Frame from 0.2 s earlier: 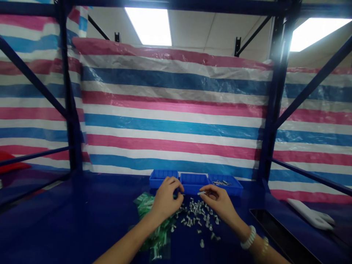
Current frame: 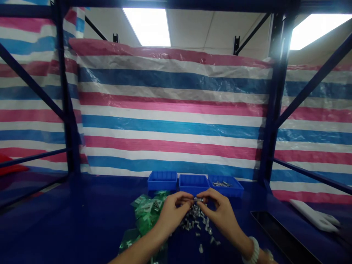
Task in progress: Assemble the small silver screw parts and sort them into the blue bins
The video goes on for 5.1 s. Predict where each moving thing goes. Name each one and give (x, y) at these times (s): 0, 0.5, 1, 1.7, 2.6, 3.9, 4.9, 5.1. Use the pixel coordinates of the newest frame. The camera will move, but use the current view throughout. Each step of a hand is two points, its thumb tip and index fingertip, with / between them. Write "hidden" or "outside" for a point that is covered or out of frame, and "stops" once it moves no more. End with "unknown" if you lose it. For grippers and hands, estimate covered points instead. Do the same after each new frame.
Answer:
small silver screw: (196, 199) (198, 201) (219, 181) hidden hidden hidden hidden hidden
small silver screw: hidden hidden hidden hidden (202, 200) (218, 183) hidden hidden
left hand: (191, 204)/(195, 199) (189, 217)/(200, 200) (175, 198)/(187, 191) (178, 201)/(184, 200) (201, 202)/(202, 198) (174, 179)/(178, 173) (169, 187)/(178, 187) (165, 169)/(173, 166)
right hand: (198, 202)/(196, 199) (200, 204)/(199, 201) (222, 178)/(223, 170) (218, 186)/(214, 185) (201, 198)/(202, 197) (220, 184)/(218, 179) (217, 187)/(212, 185) (218, 183)/(214, 181)

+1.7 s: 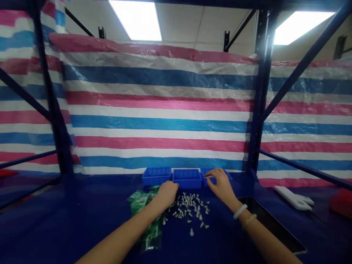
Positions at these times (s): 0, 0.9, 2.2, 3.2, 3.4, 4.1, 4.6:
small silver screw: hidden (192, 191) (209, 175) hidden hidden hidden hidden
left hand: (171, 194)/(177, 193) (191, 193)/(191, 190) (167, 174)/(171, 169) (163, 182)/(171, 182) (157, 165)/(165, 162) (144, 240)/(153, 233) (155, 245)/(162, 240)
right hand: (208, 178)/(205, 177) (191, 189)/(192, 188) (211, 176)/(208, 172) (208, 179)/(204, 178) (208, 176)/(205, 173) (208, 232)/(200, 226) (194, 228)/(191, 229)

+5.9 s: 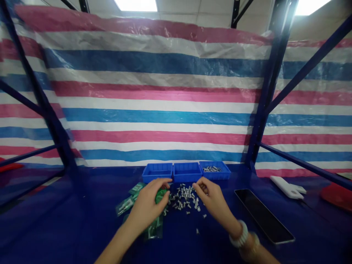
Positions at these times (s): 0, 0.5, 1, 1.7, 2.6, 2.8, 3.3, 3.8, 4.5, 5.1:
small silver screw: (169, 185) (175, 174) hidden hidden hidden hidden hidden hidden hidden hidden
small silver screw: hidden hidden (190, 206) (186, 191) (187, 171) hidden hidden hidden hidden hidden
left hand: (168, 191)/(173, 180) (172, 179)/(177, 173) (178, 187)/(183, 183) (182, 194)/(186, 188) (186, 173)/(189, 172) (179, 170)/(183, 165) (172, 175)/(174, 174) (172, 178)/(173, 175) (175, 177)/(172, 175) (168, 177)/(173, 172)
right hand: (193, 183)/(197, 192) (197, 217)/(193, 211) (195, 213)/(190, 212) (186, 191)/(187, 191) (195, 179)/(191, 186) (196, 190)/(192, 191) (201, 220)/(197, 215) (207, 177)/(203, 175) (206, 181)/(202, 181) (205, 182)/(200, 182)

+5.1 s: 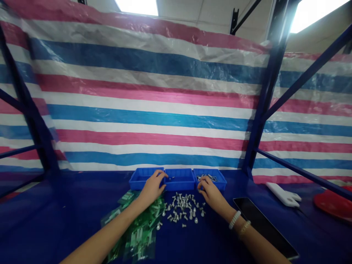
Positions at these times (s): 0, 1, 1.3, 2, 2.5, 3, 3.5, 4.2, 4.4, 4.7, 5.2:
small silver screw: hidden (188, 198) (188, 203) (189, 199) (173, 168) hidden hidden hidden hidden hidden hidden
small silver screw: hidden hidden hidden hidden (183, 225) (184, 211) (184, 210) (178, 185) hidden hidden hidden
small silver screw: hidden hidden hidden hidden hidden hidden hidden hidden hidden (196, 220) (191, 214)
left hand: (163, 185)/(169, 178) (188, 200)/(186, 197) (190, 204)/(186, 200) (189, 202)/(191, 202) (172, 174)/(178, 165) (179, 214)/(184, 216) (182, 219)/(183, 209) (176, 185)/(181, 182) (172, 194)/(179, 193) (173, 197)/(180, 198) (178, 211)/(186, 206)
right hand: (203, 190)/(198, 190) (190, 199)/(188, 199) (190, 203)/(188, 204) (190, 200)/(186, 210) (185, 228)/(182, 226) (187, 214)/(184, 213) (185, 207)/(185, 219) (192, 208)/(187, 209) (194, 220)/(191, 218) (204, 218)/(197, 224) (194, 216)/(192, 215)

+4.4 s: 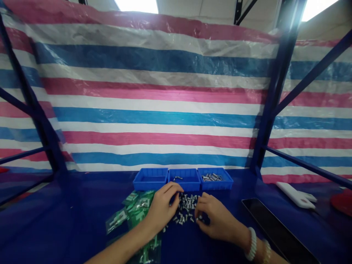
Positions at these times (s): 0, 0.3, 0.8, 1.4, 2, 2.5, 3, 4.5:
small silver screw: hidden (203, 223) (197, 216) (193, 207) (181, 180) hidden hidden hidden
left hand: (177, 195)/(184, 194) (178, 198)/(186, 199) (183, 213)/(192, 207) (192, 213)/(192, 211) (177, 190)/(186, 182) (191, 224)/(191, 210) (187, 204)/(190, 202) (191, 210)/(192, 210)
right hand: (201, 222)/(198, 220) (211, 220)/(204, 226) (201, 218)/(198, 217) (192, 208)/(194, 222) (203, 219)/(193, 220) (193, 205)/(194, 209) (192, 204)/(193, 217) (192, 202)/(192, 217)

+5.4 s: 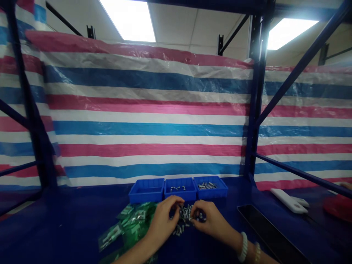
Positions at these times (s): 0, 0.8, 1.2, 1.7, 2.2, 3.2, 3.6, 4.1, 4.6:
small silver screw: (190, 219) (189, 212) (184, 184) hidden hidden hidden hidden hidden hidden
small silver screw: hidden hidden hidden (206, 223) (190, 215) (180, 185) hidden hidden hidden
left hand: (176, 209)/(185, 204) (188, 214)/(191, 215) (181, 186)/(187, 185) (183, 206)/(189, 208) (190, 223)/(191, 212) (179, 187)/(184, 178) (185, 215)/(194, 208) (188, 226)/(193, 214) (195, 218)/(190, 211)
right hand: (195, 221)/(191, 218) (188, 210)/(190, 225) (199, 202)/(192, 203) (211, 224)/(203, 224) (193, 212)/(191, 212) (202, 198)/(199, 199) (212, 212)/(206, 213) (196, 207)/(194, 205) (191, 207)/(192, 213)

